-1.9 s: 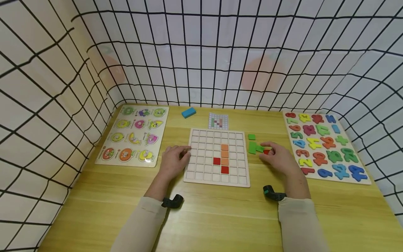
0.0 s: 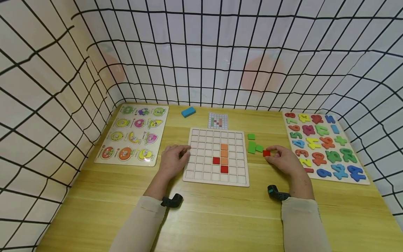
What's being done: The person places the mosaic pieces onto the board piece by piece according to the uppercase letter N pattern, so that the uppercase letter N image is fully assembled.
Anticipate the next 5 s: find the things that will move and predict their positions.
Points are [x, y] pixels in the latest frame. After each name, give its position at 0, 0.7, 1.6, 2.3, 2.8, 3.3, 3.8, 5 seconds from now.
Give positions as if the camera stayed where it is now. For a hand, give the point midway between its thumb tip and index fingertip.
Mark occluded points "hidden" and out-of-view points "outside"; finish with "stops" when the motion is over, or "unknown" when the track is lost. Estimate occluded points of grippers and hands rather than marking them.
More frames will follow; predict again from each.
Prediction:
red square tile: [266, 153] [265, 152] [240, 153] [217, 154] [211, 152] stops
right hand: [268, 153] [267, 153] [242, 154] [219, 156] [212, 152] [210, 153] [222, 151] [260, 147]

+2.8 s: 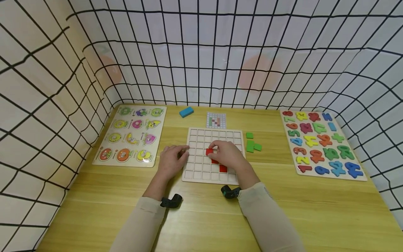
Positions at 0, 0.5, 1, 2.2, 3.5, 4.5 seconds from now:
right hand: [211, 152] [209, 153] [221, 151] [259, 145] stops

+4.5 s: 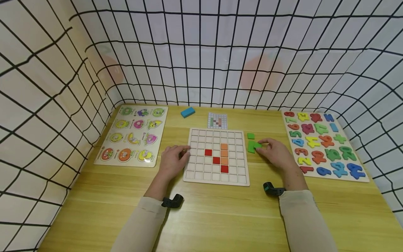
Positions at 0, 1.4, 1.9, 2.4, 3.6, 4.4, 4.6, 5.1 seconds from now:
green square tile: [258, 146] [209, 146] [202, 145] stops
right hand: [260, 145] [210, 146] [204, 145] [205, 144] [252, 152] [256, 153] stops

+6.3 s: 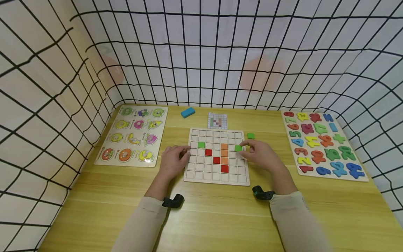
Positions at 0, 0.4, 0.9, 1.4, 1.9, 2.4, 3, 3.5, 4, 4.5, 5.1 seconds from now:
green square tile: [238, 148] [227, 150] [212, 151] [202, 152] stops
right hand: [242, 150] [230, 151] [214, 152] [206, 153] [204, 152] [218, 151] [248, 148] [256, 145] stops

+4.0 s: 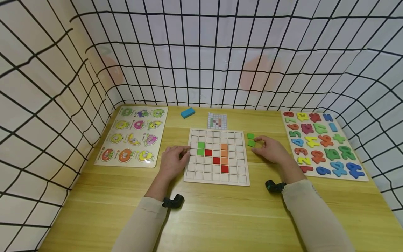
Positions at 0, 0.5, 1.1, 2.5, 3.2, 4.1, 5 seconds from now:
green square tile: [251, 143] [251, 143] [251, 143] [240, 146] [222, 156] [201, 159] [200, 159]
right hand: [256, 144] [255, 144] [256, 144] [244, 148] [226, 158] [205, 160] [220, 154]

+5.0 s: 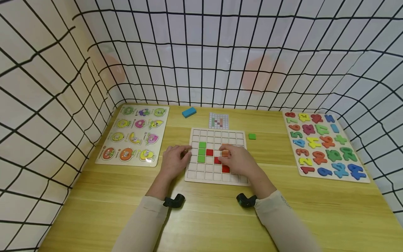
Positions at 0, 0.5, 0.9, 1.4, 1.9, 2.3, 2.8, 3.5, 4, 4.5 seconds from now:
green square tile: [252, 137] [252, 137] [252, 137] [252, 136] [252, 136] [252, 137] [252, 137] [251, 139] [242, 145] [232, 152]
right hand: [221, 154] [244, 147] [252, 140] [254, 136] [255, 136] [255, 136] [255, 137] [254, 140] [245, 146] [234, 155]

